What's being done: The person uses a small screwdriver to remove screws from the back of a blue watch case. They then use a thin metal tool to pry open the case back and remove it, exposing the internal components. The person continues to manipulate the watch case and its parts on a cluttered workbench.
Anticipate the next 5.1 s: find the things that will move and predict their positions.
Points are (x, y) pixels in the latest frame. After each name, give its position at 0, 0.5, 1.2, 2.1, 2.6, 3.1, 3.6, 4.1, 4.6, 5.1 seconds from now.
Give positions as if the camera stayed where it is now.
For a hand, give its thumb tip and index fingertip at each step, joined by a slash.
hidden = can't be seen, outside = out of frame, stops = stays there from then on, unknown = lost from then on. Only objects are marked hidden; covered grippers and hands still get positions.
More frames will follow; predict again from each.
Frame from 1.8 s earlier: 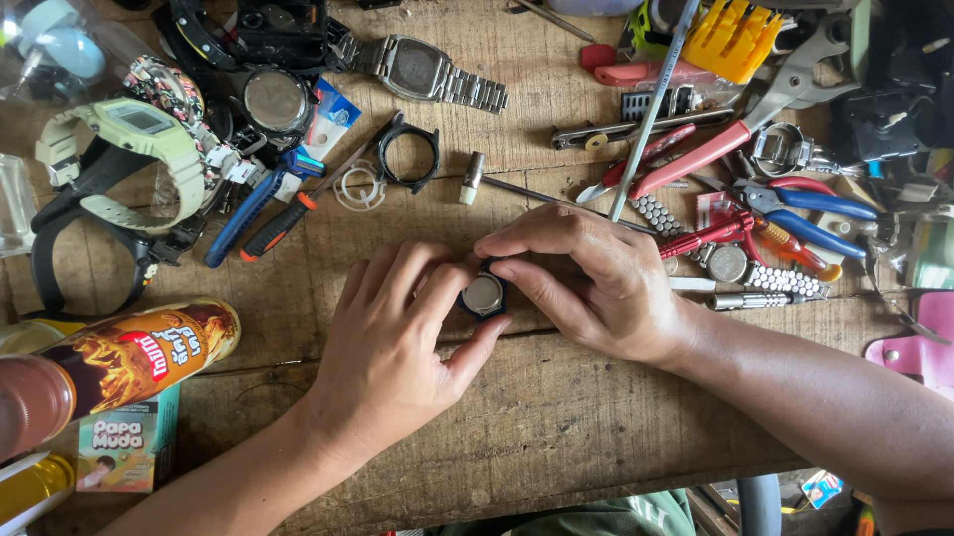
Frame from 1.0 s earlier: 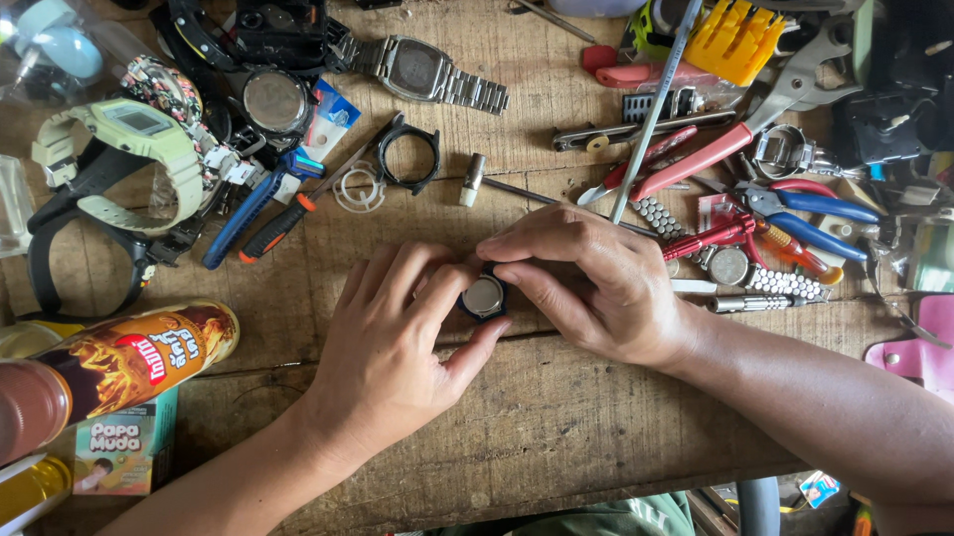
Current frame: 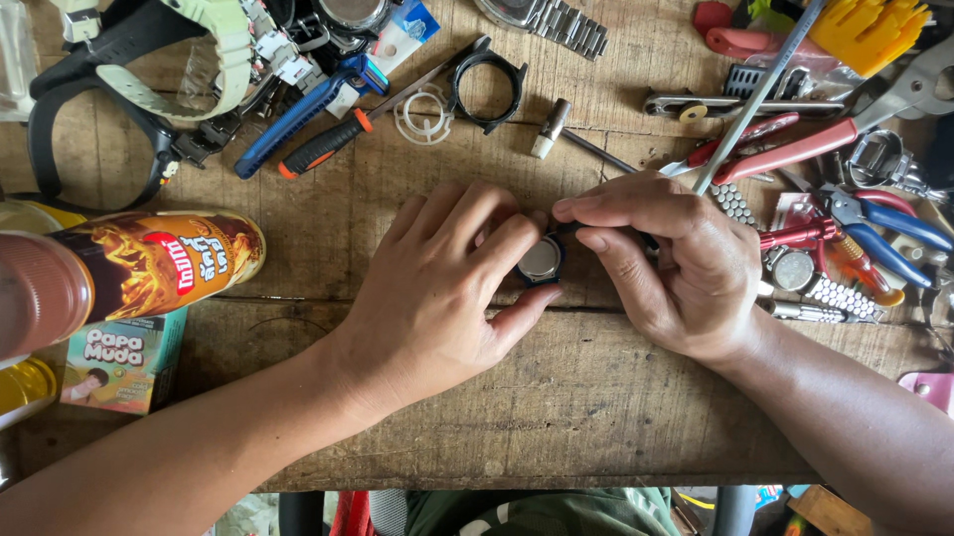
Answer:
blue watch case: (540, 259) (534, 261) (531, 260) (531, 260) (533, 259) (533, 259) (511, 256) stops
small black screwdriver: (574, 226) (551, 240) (546, 238) (560, 232) (562, 217) (564, 202) (566, 186) (579, 195) (601, 231) (592, 239)
left hand: (556, 292)/(529, 234) (555, 292)/(526, 232) (548, 293)/(518, 229) (544, 296)/(518, 233) (543, 294)/(516, 233) (550, 297)/(522, 228) (576, 296)/(467, 227) (526, 272)/(482, 216) (523, 273)/(483, 237) (527, 270)/(486, 224)
right hand: (585, 235)/(594, 208) (550, 259)/(568, 228) (566, 248)/(545, 209) (561, 244)/(638, 232) (610, 208)/(624, 237) (578, 231)/(651, 244) (556, 195)/(543, 182) (525, 210)/(525, 190) (546, 242)/(543, 216) (534, 240)/(534, 222)

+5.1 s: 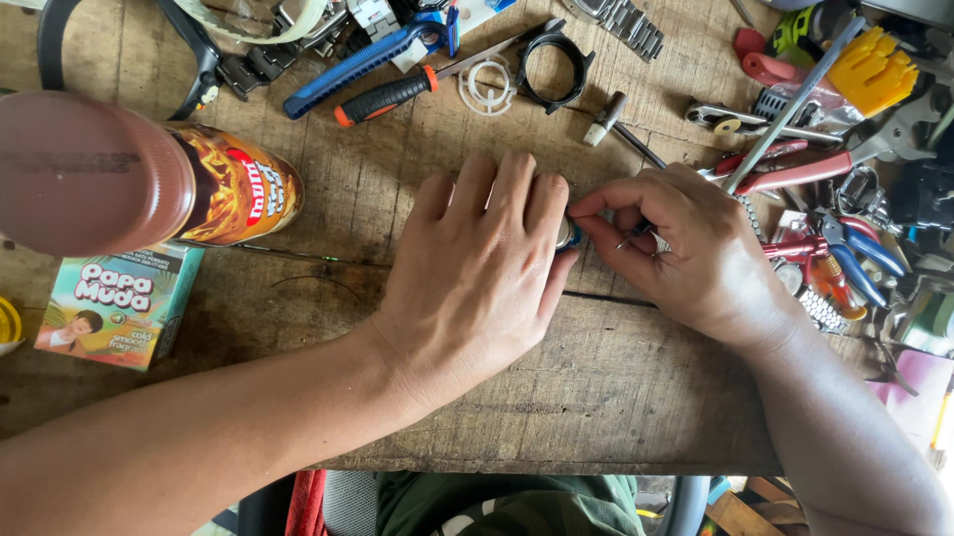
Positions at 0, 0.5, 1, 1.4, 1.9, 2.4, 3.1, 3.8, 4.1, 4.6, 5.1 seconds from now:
small black screwdriver: (639, 229) (641, 241) (647, 239) (650, 236) (651, 231) (692, 216) (660, 199) (649, 198) (638, 210) (637, 212) (591, 214)
left hand: (573, 254)/(543, 203) (577, 252)/(549, 198) (578, 252)/(548, 200) (543, 259)/(567, 238) (546, 259)/(552, 242) (538, 260)/(554, 236) (543, 257)/(552, 246) (549, 250)/(553, 245) (539, 256)/(558, 231) (534, 270)/(556, 234) (542, 242)/(546, 246)
right hand: (579, 226)/(584, 207) (578, 229)/(580, 213) (581, 225)/(584, 211) (586, 222)/(585, 207) (589, 229)/(582, 202) (661, 220)/(682, 187) (645, 216)/(643, 191) (627, 209)/(627, 189) (607, 218)/(628, 196) (601, 230)/(651, 230) (666, 218)/(650, 236)

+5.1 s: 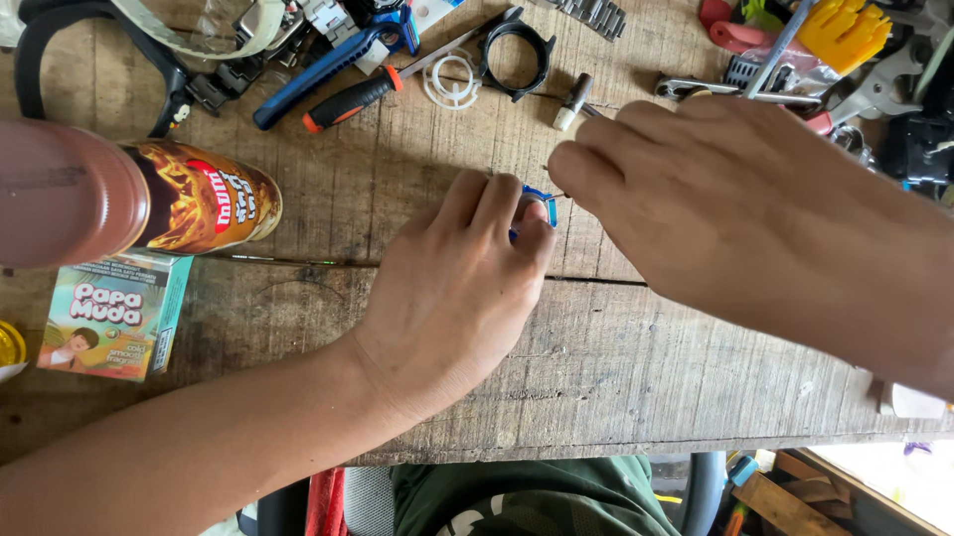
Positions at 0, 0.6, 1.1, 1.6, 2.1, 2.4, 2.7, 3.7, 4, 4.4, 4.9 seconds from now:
small black screwdriver: (560, 195) hidden hidden hidden hidden hidden (570, 193) hidden hidden hidden (650, 107)
right hand: (634, 192)/(620, 211) (654, 177)/(604, 216) (653, 174)/(606, 213) (666, 184)/(627, 222) (647, 181)/(647, 214) (607, 190)/(604, 188) (620, 178)/(631, 193) (591, 191)/(626, 201) (646, 172)/(659, 216) (644, 175)/(635, 207) (614, 134)/(612, 120)

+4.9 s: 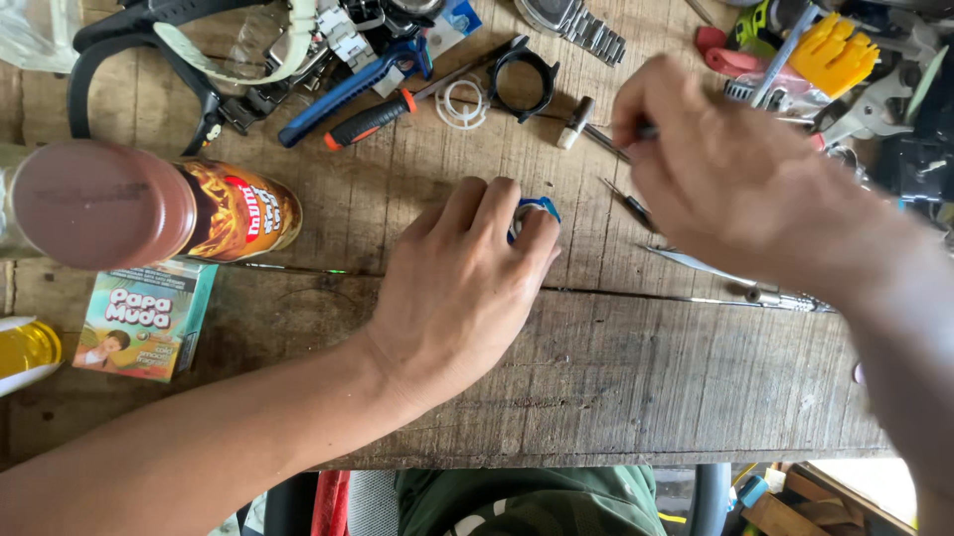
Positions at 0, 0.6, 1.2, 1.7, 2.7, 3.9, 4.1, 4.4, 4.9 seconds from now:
small black screwdriver: (645, 132) (601, 194) (598, 217) (587, 226) (594, 198) (609, 184) (610, 184) (611, 185) (607, 175)
left hand: (529, 245)/(528, 229) (550, 234)/(527, 223) (549, 230)/(518, 233) (537, 226)/(522, 235) (547, 230)/(533, 222) (549, 234)/(522, 228) (549, 235)/(522, 226) (556, 231)/(527, 225) (567, 229)/(529, 234)
right hand: (613, 156)/(610, 143) (560, 193)/(572, 178) (566, 206)/(566, 194) (556, 205)/(574, 189) (554, 227)/(572, 196) (562, 211)/(553, 196) (563, 208)/(555, 196) (565, 211)/(560, 195) (564, 202)/(563, 194)

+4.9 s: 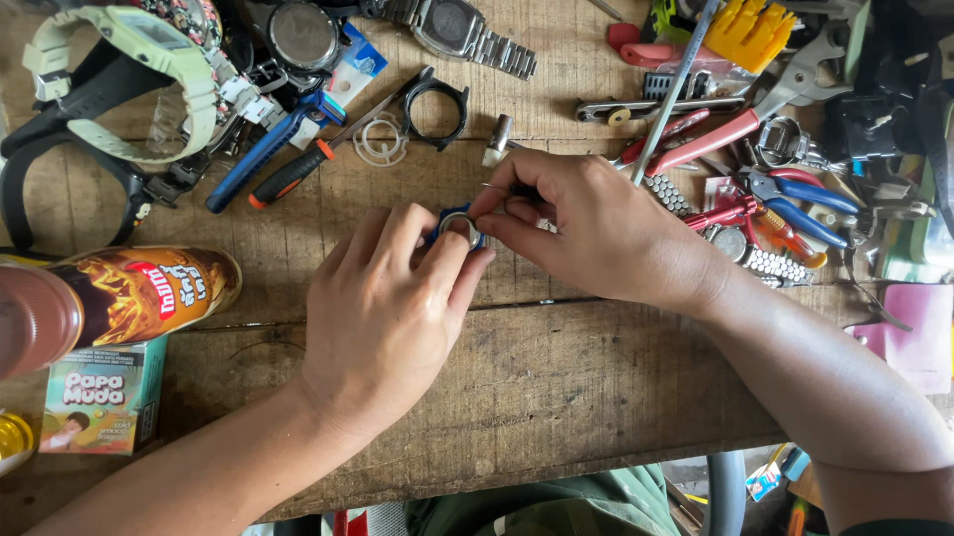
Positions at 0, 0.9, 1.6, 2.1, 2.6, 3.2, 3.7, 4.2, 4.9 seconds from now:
small black screwdriver: (520, 191) (528, 155) (548, 163) (528, 171) (503, 181) (501, 183) (497, 180) (499, 205) hidden
left hand: (488, 251)/(449, 262) (493, 251)/(460, 237) (492, 251)/(465, 237) (485, 252)/(456, 242) (479, 255)/(451, 248) (470, 256)/(453, 253) (451, 260)/(459, 236) (454, 256)/(455, 241) (475, 255)/(448, 245)
right hand: (483, 224)/(483, 215) (534, 171)/(502, 138) (531, 186)/(520, 156) (517, 196)/(519, 142) (498, 204)/(495, 159) (494, 214)/(493, 167) (492, 201)/(492, 154) (485, 221)/(492, 183) (494, 226)/(515, 217)

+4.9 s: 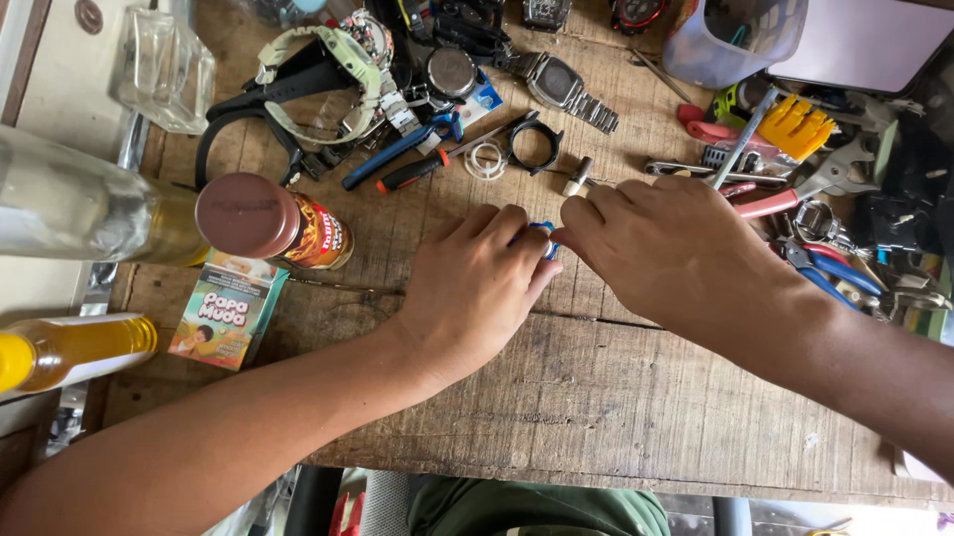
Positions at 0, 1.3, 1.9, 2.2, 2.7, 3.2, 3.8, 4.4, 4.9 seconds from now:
blue watch case: (544, 240) (542, 248) (541, 251) (541, 254) (546, 252) (544, 249) (573, 231) (604, 262) (615, 269)
small black screwdriver: hidden (562, 243) (565, 246) (567, 247) (569, 249) (597, 250) (632, 250) hidden hidden
left hand: (558, 261)/(536, 249) (550, 266)/(524, 252) (517, 268)/(519, 269) (523, 269)/(527, 272) (529, 273)/(521, 273) (533, 271)/(529, 266) (578, 247)/(577, 233) (607, 261)/(603, 245) (626, 279)/(628, 243)
right hand: (579, 239)/(597, 235) (604, 233)/(598, 234) (632, 238)/(590, 250) (632, 234)/(636, 281) (618, 254)/(583, 198) (595, 260)/(576, 190) (614, 255)/(622, 228) (584, 291)/(619, 237) (598, 296)/(632, 246)

